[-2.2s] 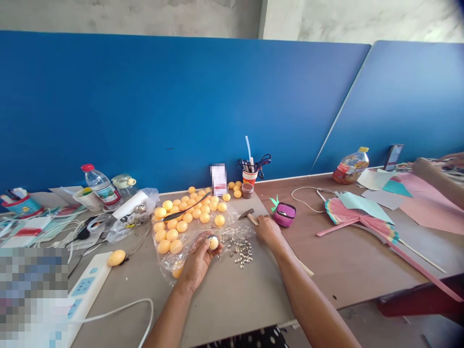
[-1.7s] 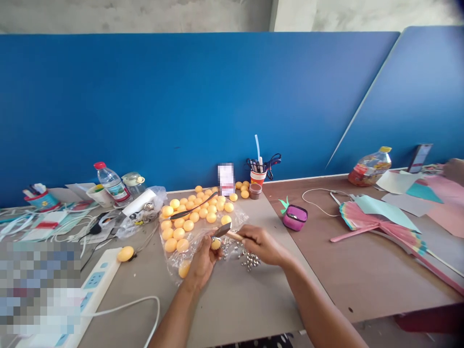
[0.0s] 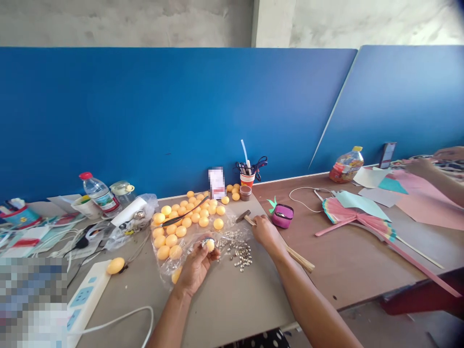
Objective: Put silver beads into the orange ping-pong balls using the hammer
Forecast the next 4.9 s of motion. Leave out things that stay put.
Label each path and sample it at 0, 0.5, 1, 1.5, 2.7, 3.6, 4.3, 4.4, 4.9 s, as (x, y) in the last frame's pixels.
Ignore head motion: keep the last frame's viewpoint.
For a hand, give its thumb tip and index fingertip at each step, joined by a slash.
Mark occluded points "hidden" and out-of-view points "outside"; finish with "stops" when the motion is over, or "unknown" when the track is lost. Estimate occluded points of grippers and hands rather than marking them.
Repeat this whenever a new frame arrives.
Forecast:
wooden-handled hammer: (254, 223) (270, 239) stops
left hand: (209, 245)/(210, 234) (207, 243)/(208, 234) (207, 243)/(207, 234) (210, 245)/(209, 234) (219, 251)/(215, 238) (219, 254)/(216, 240) (219, 255)/(217, 241) (219, 255)/(217, 241) (217, 248)/(213, 237)
right hand: (258, 226)/(255, 225) (243, 232)/(236, 232) (235, 255)/(230, 257) (232, 252)/(227, 254) (221, 248)/(221, 248) (222, 251)/(222, 249) (220, 249)/(225, 249) (221, 249)/(225, 248) (231, 249)/(231, 248)

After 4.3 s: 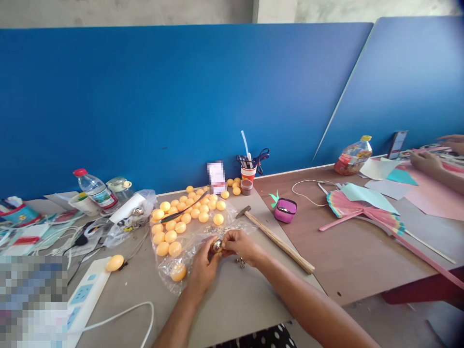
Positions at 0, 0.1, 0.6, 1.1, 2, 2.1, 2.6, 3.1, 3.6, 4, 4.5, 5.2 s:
wooden-handled hammer: (272, 237) (272, 237) (272, 237) (272, 237) (272, 237) (272, 237) (272, 237) (272, 237) (272, 237) (272, 237) (254, 220) (235, 226)
orange ping-pong ball with silver beads: (217, 246) (217, 246) (216, 241) (208, 240) (212, 240) (214, 241) (216, 240) (216, 242) (216, 242) (217, 240) (211, 241) (207, 244)
left hand: (219, 251)/(217, 237) (219, 251)/(217, 237) (217, 245)/(213, 233) (204, 237)/(204, 232) (208, 239)/(207, 233) (211, 241)/(209, 233) (217, 246)/(213, 235) (220, 247)/(216, 237) (218, 247)/(215, 237) (219, 245)/(215, 236) (209, 239)/(206, 235) (202, 237)/(208, 234)
right hand: (220, 246)/(225, 245) (221, 246)/(225, 245) (232, 245)/(231, 245) (242, 253)/(235, 253) (230, 251)/(230, 249) (226, 247)/(227, 247) (222, 243)/(221, 244) (224, 245)/(223, 246) (222, 244)/(224, 245) (225, 238)/(227, 238) (257, 222)/(256, 220) (241, 226)/(238, 233)

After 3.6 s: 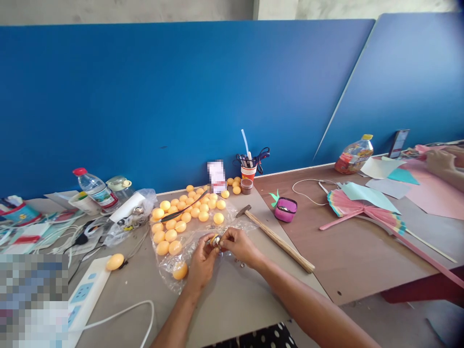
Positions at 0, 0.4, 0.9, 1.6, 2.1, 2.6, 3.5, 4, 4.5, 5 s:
wooden-handled hammer: (272, 236) (272, 236) (254, 219) (235, 225) (227, 238) (227, 239) (263, 224) (271, 235) stops
orange ping-pong ball with silver beads: (216, 241) (217, 239) (211, 240) (207, 243) (206, 245) (207, 244) (210, 245) (208, 238) (208, 240) (210, 242)
left hand: (218, 246)/(215, 236) (219, 244)/(215, 235) (209, 238)/(206, 234) (202, 236)/(208, 233) (202, 235)/(208, 235) (200, 234)/(208, 237) (210, 240)/(212, 235) (209, 238)/(208, 229) (212, 243)/(208, 229) (214, 243)/(211, 229)
right hand: (222, 243)/(224, 244) (225, 237)/(227, 238) (257, 221)/(256, 219) (241, 225)/(238, 233) (236, 238)/(237, 246) (236, 239)/(237, 247) (258, 219)/(256, 217) (241, 252)/(235, 254) (241, 257)/(237, 259) (243, 257)/(239, 258)

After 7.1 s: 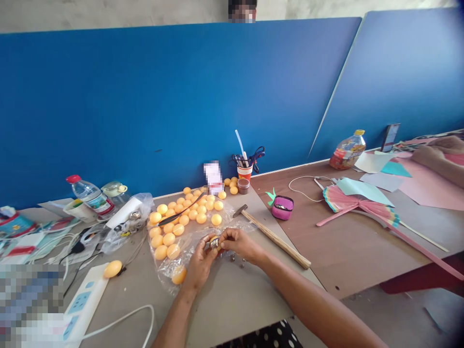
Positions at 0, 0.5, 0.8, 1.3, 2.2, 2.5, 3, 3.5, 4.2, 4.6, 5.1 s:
orange ping-pong ball with silver beads: (215, 243) (215, 243) (215, 242) (215, 243) (206, 240) (205, 241) (203, 242) (205, 242) (215, 242) stops
left hand: (216, 247)/(214, 235) (218, 247)/(217, 236) (218, 247)/(216, 236) (218, 249)/(215, 236) (206, 240)/(203, 233) (204, 239)/(203, 234) (201, 238)/(205, 236) (202, 240)/(208, 239) (216, 247)/(213, 236) (219, 248)/(214, 237) (220, 249)/(215, 238)
right hand: (221, 246)/(221, 244) (223, 248)/(222, 246) (222, 247)/(222, 244) (221, 246)/(223, 245) (241, 253)/(238, 254) (245, 253)/(239, 252) (241, 249)/(236, 249) (239, 246)/(236, 248) (220, 245)/(222, 245) stops

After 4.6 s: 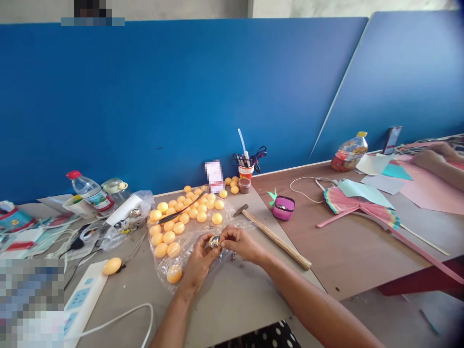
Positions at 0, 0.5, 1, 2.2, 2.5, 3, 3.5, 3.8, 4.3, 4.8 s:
orange ping-pong ball with silver beads: (215, 242) (216, 243) (215, 242) (211, 241) (207, 240) (208, 241) (203, 238) (204, 238) (212, 242) (214, 242)
left hand: (219, 247)/(214, 236) (220, 248)/(216, 237) (220, 248)/(215, 237) (210, 241)/(208, 231) (205, 237)/(205, 231) (205, 237)/(207, 233) (192, 233)/(202, 230) (194, 233)/(203, 229) (211, 242)/(211, 231) (217, 246)/(216, 234)
right hand: (223, 245)/(221, 246) (224, 246)/(223, 246) (220, 245)/(224, 244) (239, 246)/(236, 247) (246, 247)/(243, 249) (244, 246)/(239, 249) (245, 246)/(240, 250) (241, 240)/(237, 241) (225, 240)/(224, 239) (222, 244)/(221, 244)

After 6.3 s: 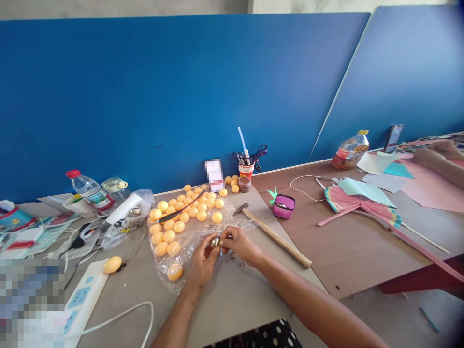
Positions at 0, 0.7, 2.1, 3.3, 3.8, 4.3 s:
left hand: (218, 247)/(216, 235) (207, 238)/(209, 230) (207, 236)/(206, 232) (206, 236)/(206, 231) (208, 238)/(206, 231) (211, 241)/(211, 232)
right hand: (221, 243)/(223, 243) (232, 234)/(235, 232) (240, 236)/(236, 237) (243, 240)/(240, 242) (228, 240)/(230, 239) (222, 241)/(223, 238)

